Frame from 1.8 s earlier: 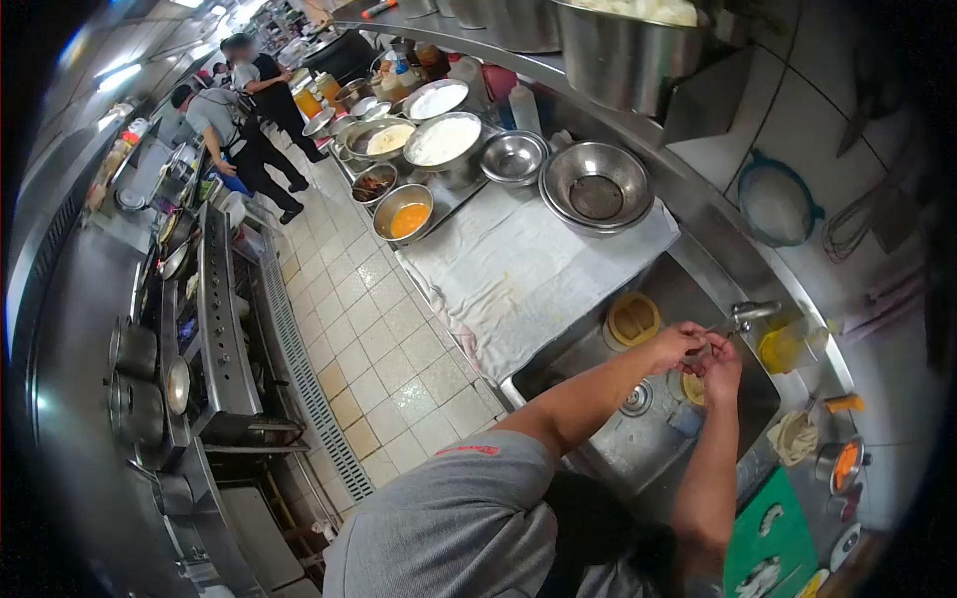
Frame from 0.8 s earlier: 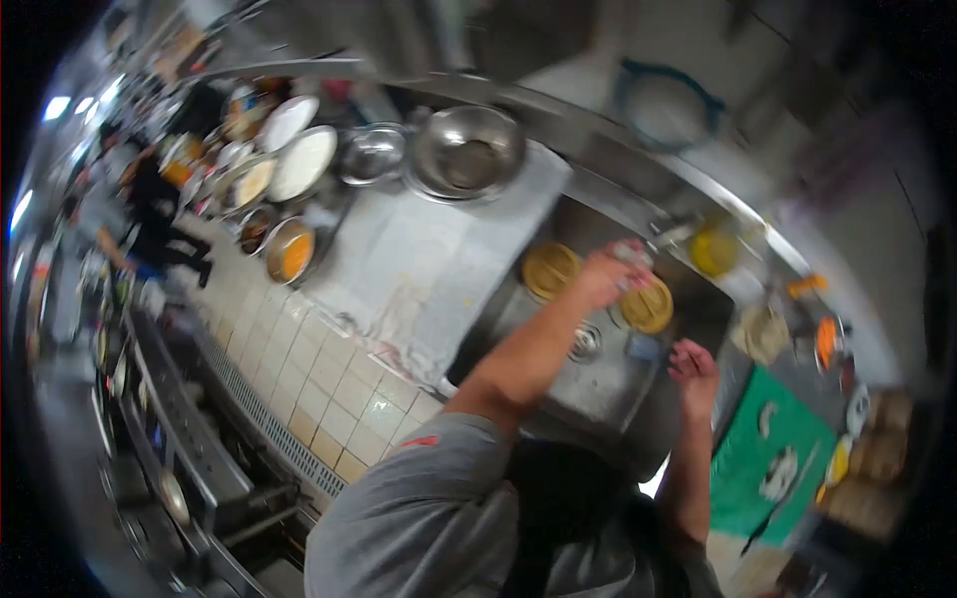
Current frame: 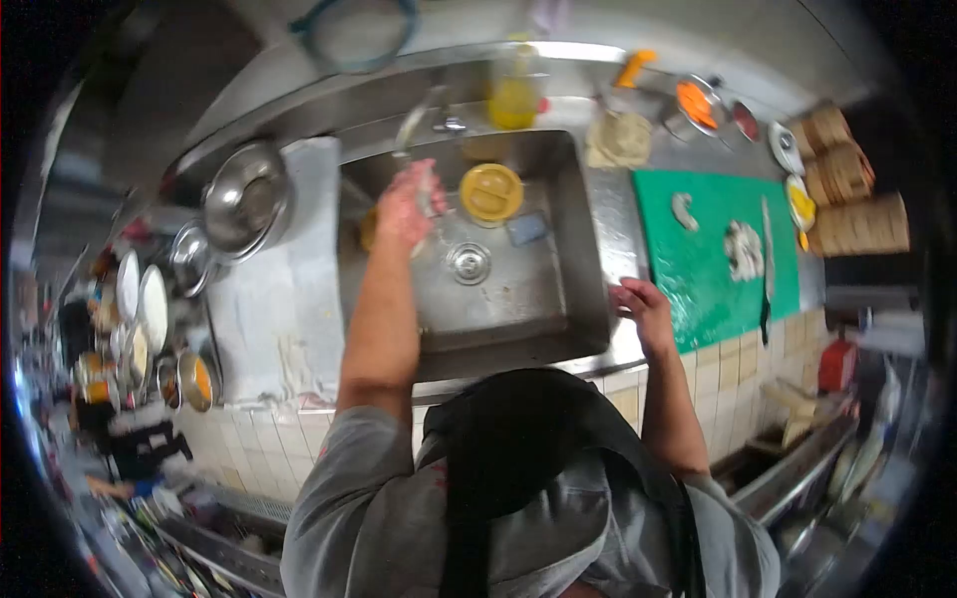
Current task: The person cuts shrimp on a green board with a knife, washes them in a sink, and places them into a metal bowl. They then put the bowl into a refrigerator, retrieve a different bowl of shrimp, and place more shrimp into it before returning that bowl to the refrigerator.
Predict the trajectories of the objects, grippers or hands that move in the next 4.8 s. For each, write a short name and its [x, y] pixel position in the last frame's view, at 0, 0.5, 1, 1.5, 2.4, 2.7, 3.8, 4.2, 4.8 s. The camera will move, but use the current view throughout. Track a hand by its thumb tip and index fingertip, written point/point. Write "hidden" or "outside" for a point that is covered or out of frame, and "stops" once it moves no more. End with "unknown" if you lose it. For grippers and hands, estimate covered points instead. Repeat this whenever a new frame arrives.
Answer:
split raw shrimp: [425, 194] [447, 208] [412, 209] [503, 283] [716, 268] stops
single raw shrimp: [682, 211] [682, 211] [682, 211] [682, 211] [687, 224] [684, 253] hidden hidden [685, 276]
black-handled chef's knife: [767, 269] [767, 269] [767, 269] [767, 269] [816, 309] [803, 293] [740, 343] [730, 339] [721, 343]
left hand: [418, 166]/[429, 164] [420, 183]/[451, 179] [410, 180]/[424, 176] [516, 264]/[514, 260] [682, 234]/[683, 216] [682, 276]/[676, 251] unknown
right hand: [624, 290]/[622, 283] [655, 295]/[653, 288] [652, 298]/[649, 290] [677, 333]/[673, 326] [765, 348]/[769, 339] [761, 321]/[772, 301] [716, 370]/[714, 348] stops

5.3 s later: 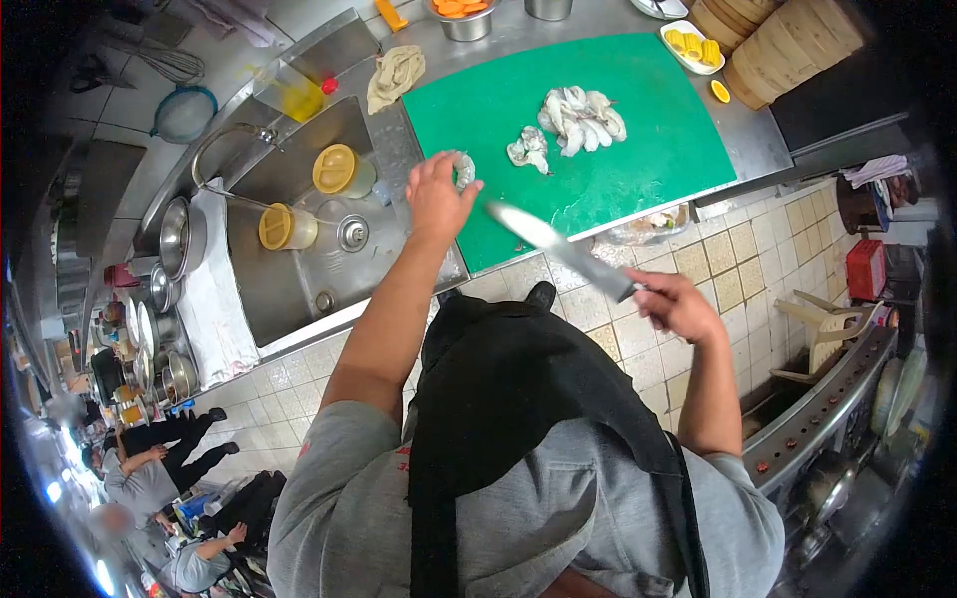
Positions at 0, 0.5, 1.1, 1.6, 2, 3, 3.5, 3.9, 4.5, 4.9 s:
split raw shrimp: [528, 149] [528, 149] [528, 149] [528, 149] [528, 149] [528, 149] [528, 149] [528, 149] [531, 147] [469, 123]
single raw shrimp: [464, 170] [436, 171] [254, 202] [222, 206] [218, 215] [240, 194] [242, 187] [279, 169] [287, 206] [281, 237]
black-handled chef's knife: [565, 253] [650, 133] stops
left hand: [478, 183]/[452, 155] [409, 167]/[413, 163] [243, 200]/[250, 196] [219, 198]/[226, 196] [206, 212]/[215, 207] [234, 185]/[249, 182] [237, 170]/[246, 167] [272, 149]/[282, 150] [283, 184]/[291, 189] [278, 222]/[286, 219]
right hand: [637, 297]/[625, 274] [671, 199]/[671, 172] [440, 200]/[434, 180] [284, 208]/[283, 192] [249, 210]/[251, 206] [261, 190]/[260, 180] [285, 209]/[283, 205] [401, 212]/[406, 204] [526, 156]/[528, 131] [463, 124]/[468, 107]

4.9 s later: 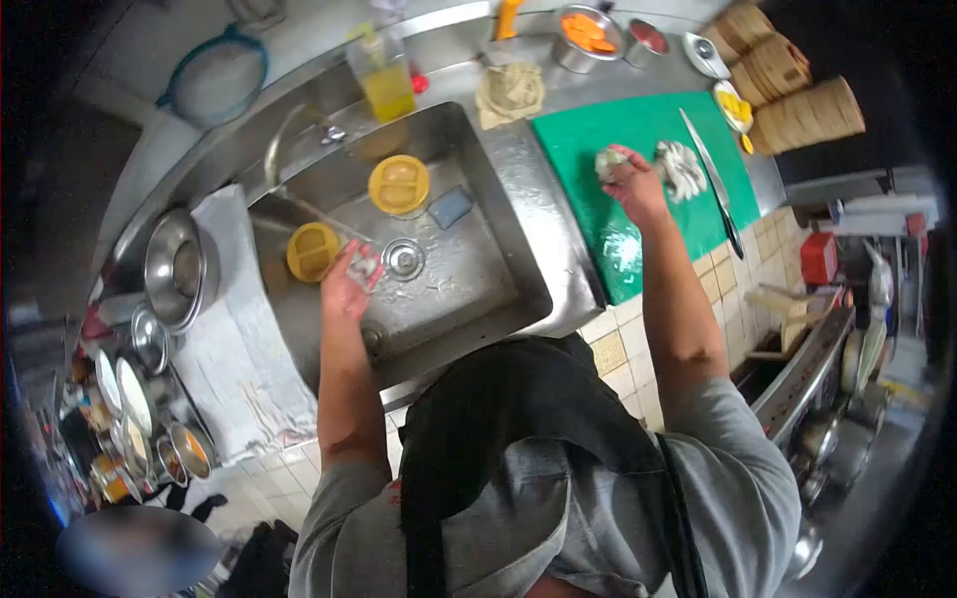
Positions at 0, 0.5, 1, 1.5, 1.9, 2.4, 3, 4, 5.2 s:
split raw shrimp: [610, 164] [329, 208] [310, 215] [327, 203] [371, 233] [567, 234] [626, 210] [543, 221] [326, 213]
single raw shrimp: [362, 269] [317, 228] hidden hidden hidden hidden hidden hidden hidden
pile of raw shrimp: [680, 170] [680, 170] [680, 170] [680, 170] [678, 161] [691, 170] [684, 167] [662, 161] [686, 158]
left hand: [348, 249]/[354, 245] [316, 215]/[321, 209] [282, 211]/[301, 196] [305, 176]/[316, 168] [374, 196]/[371, 196] [583, 203]/[578, 202] [639, 191]/[631, 189] [548, 195]/[543, 193] [310, 191]/[317, 188]
right hand: [612, 166]/[610, 149] [328, 192]/[325, 196] [309, 197]/[307, 197] [537, 189]/[529, 180] [673, 168]/[680, 160] [657, 203]/[656, 190] [684, 177]/[694, 160] [662, 162]/[658, 144] [685, 155]/[682, 137]

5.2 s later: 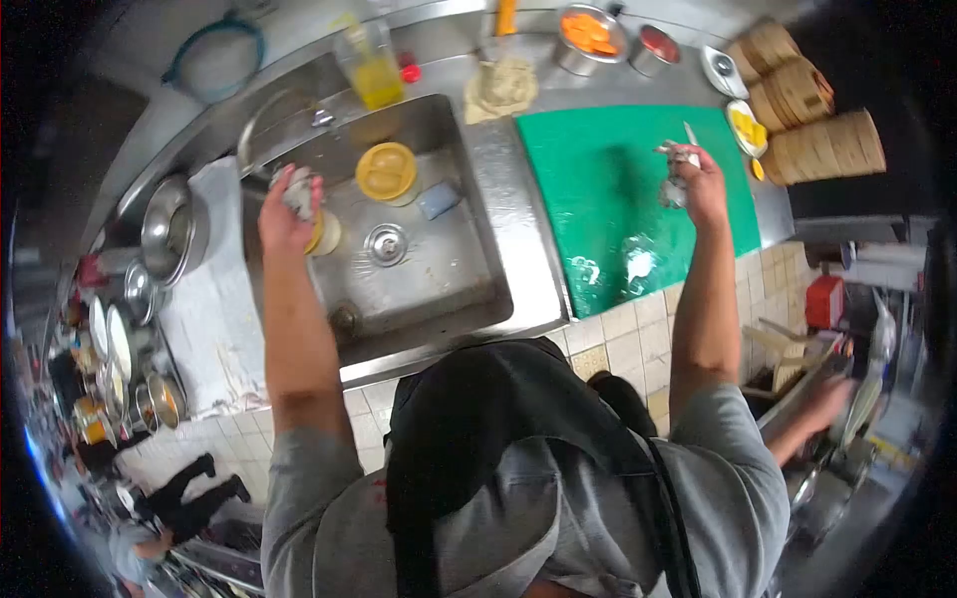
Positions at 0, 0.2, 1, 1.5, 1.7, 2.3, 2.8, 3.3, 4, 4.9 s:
pile of raw shrimp: [677, 172] [567, 155] [263, 176] [269, 168] [268, 181] [291, 224] [308, 325] [306, 321] [303, 199] [335, 290]
left hand: [288, 171]/[296, 168] [294, 174]/[304, 169] [251, 179]/[258, 163] [266, 157]/[270, 148] [251, 178]/[265, 157] [262, 221]/[273, 197] [279, 331]/[287, 305] [278, 327]/[288, 304] [287, 189]/[302, 173] [319, 279]/[326, 264]
right hand: [676, 168]/[675, 148] [559, 157]/[545, 134] [257, 174]/[258, 160] [270, 142]/[262, 152] [255, 157]/[266, 158] [278, 180]/[278, 164] [361, 220]/[356, 209] [365, 222]/[364, 217] [297, 189]/[293, 178] [349, 200]/[357, 179]

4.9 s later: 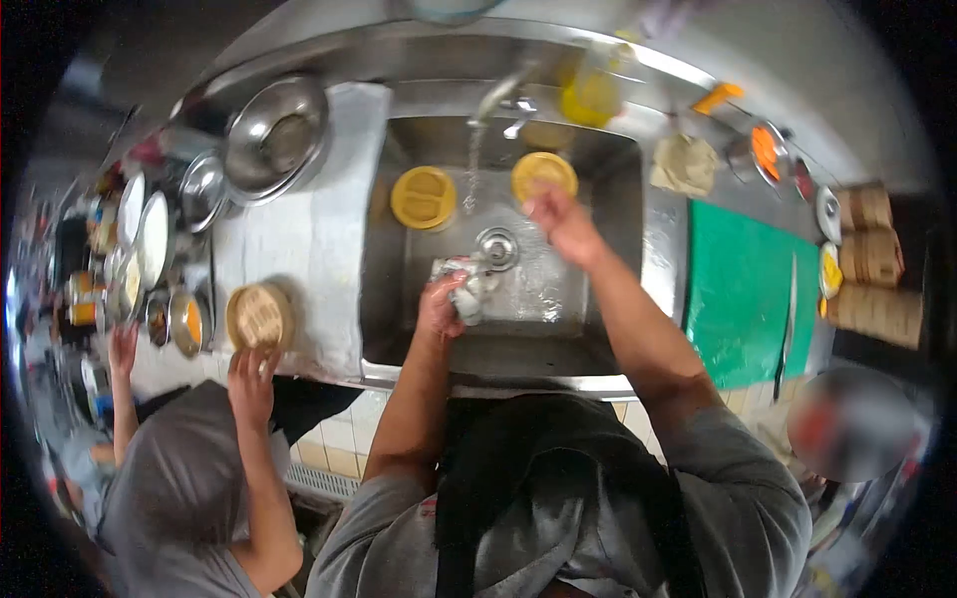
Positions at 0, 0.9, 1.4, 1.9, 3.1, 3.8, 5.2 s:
pile of raw shrimp: [468, 290] [576, 268] [740, 310] [770, 273] stops
refrigerator door: hidden [872, 427] [872, 427] [872, 427] [872, 427] [879, 396] [872, 444]
left hand: [461, 274]/[468, 259] [588, 256]/[591, 244] [758, 305]/[757, 292] [789, 268]/[786, 249] [809, 371]/[809, 359] [798, 360]/[800, 346] [801, 414]/[798, 408]
right hand: [526, 207]/[533, 186] [604, 505]/[604, 503] [633, 522]/[632, 522] [645, 523]/[643, 525] [879, 389]/[880, 386] [900, 389]/[902, 380] [878, 473]/[880, 462]

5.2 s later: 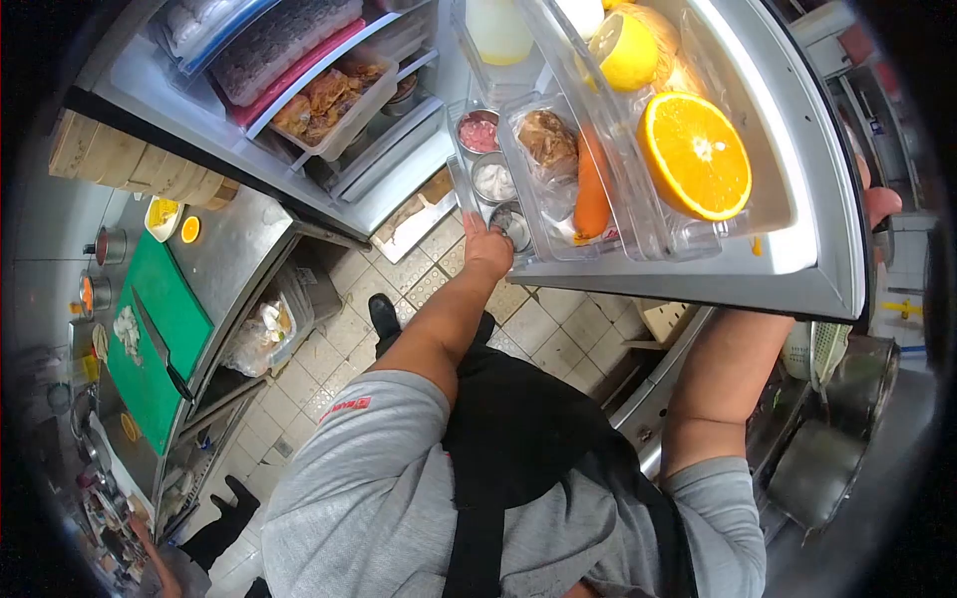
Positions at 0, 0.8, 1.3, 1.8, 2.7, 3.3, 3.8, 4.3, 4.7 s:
pile of raw shrimp: [127, 332] [127, 332] [127, 332] [127, 332] [127, 332] [127, 332] [131, 342] [104, 361] [127, 409]
refrigerator door: [673, 164] [555, 143] [472, 228] [121, 410] [65, 414] stops
small steel bowl: [510, 227] [315, 299] [184, 492] [148, 442] [140, 435] [121, 420] [118, 424] [114, 410] [123, 415]
small clump of chilled shrimp: hidden [299, 318] [185, 523] [142, 463] [140, 444] [122, 379] stops
left hand: [504, 250]/[502, 241] [336, 329]/[332, 323] [201, 493]/[195, 490] [167, 450]/[158, 453] [156, 455]/[148, 452] [128, 441]/[131, 437] [130, 440]/[128, 440] [128, 425]/[121, 425] [138, 433]/[131, 432]
right hand: [871, 225]/[836, 176] [843, 221]/[822, 167] [808, 88]/[789, 30] unknown

